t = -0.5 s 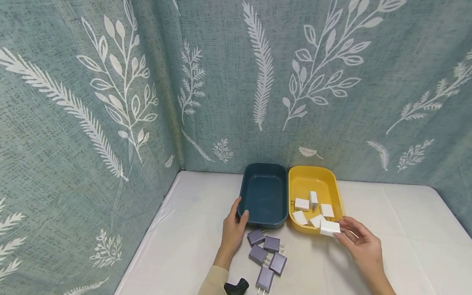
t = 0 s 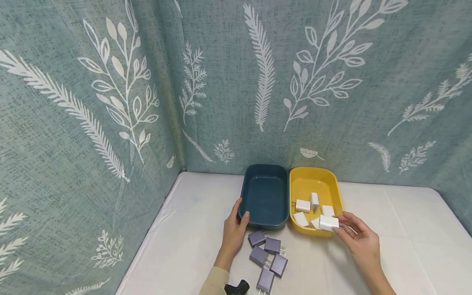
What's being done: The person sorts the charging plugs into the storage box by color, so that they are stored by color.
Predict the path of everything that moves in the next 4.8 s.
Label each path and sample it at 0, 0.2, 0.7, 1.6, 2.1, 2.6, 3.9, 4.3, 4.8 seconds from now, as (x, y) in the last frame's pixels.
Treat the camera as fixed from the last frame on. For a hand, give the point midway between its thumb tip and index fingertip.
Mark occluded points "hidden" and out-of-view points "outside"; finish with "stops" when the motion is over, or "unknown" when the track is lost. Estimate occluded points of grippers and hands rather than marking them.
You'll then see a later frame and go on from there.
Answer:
white charging plug: (329, 223) (328, 219) (330, 214) (331, 205) (332, 202) (332, 197) (333, 189) (333, 188) (316, 186)
right hand: (325, 218) (324, 216) (326, 209) (327, 202) (328, 198) (328, 193) (328, 186) (329, 185) (332, 187)

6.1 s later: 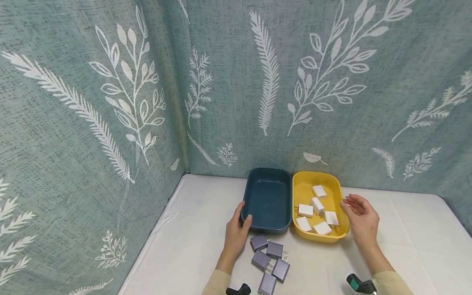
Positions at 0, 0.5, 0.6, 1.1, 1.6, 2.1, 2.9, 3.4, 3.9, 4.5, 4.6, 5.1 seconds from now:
right hand: (332, 197) (324, 199) (323, 199) (316, 203) (310, 206) (306, 209) (300, 215) (295, 217) (289, 225) (281, 231) (279, 232) (273, 236)

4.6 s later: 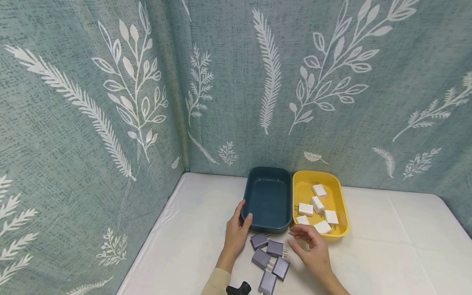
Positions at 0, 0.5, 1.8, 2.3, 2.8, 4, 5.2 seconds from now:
right hand: (280, 231) (274, 235) (270, 241) stops

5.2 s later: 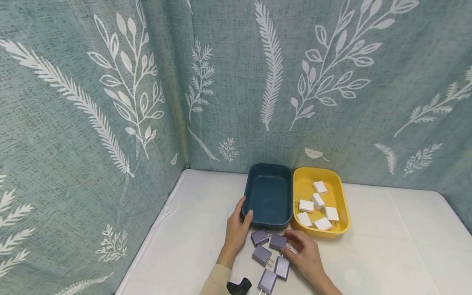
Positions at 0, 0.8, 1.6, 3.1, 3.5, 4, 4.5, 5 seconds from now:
purple charging plug: (278, 242) (277, 243) (274, 243) (274, 238) (274, 236) (277, 233) (278, 228) (280, 222)
right hand: (272, 239) (272, 239) (270, 240) (269, 235) (270, 234) (273, 231) (274, 226) (276, 221)

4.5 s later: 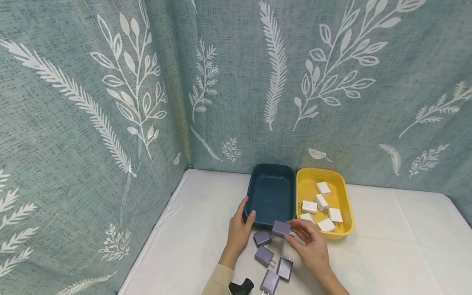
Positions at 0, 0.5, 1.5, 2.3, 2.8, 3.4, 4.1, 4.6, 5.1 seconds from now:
purple charging plug: (281, 229) (283, 223) (279, 220) (280, 212) (279, 210) (276, 206) (274, 203) (272, 217) (272, 217)
right hand: (277, 227) (279, 222) (275, 218) (275, 210) (274, 208) (271, 204) stops

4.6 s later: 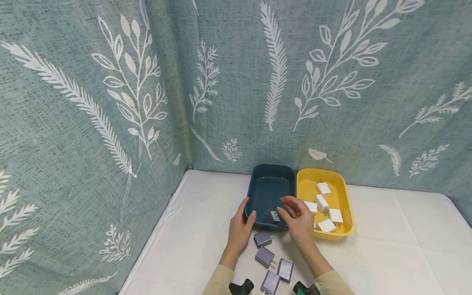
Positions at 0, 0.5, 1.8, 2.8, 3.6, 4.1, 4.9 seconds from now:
right hand: (270, 202) (271, 203) (272, 213) (270, 223) (265, 230) (260, 232) (258, 236)

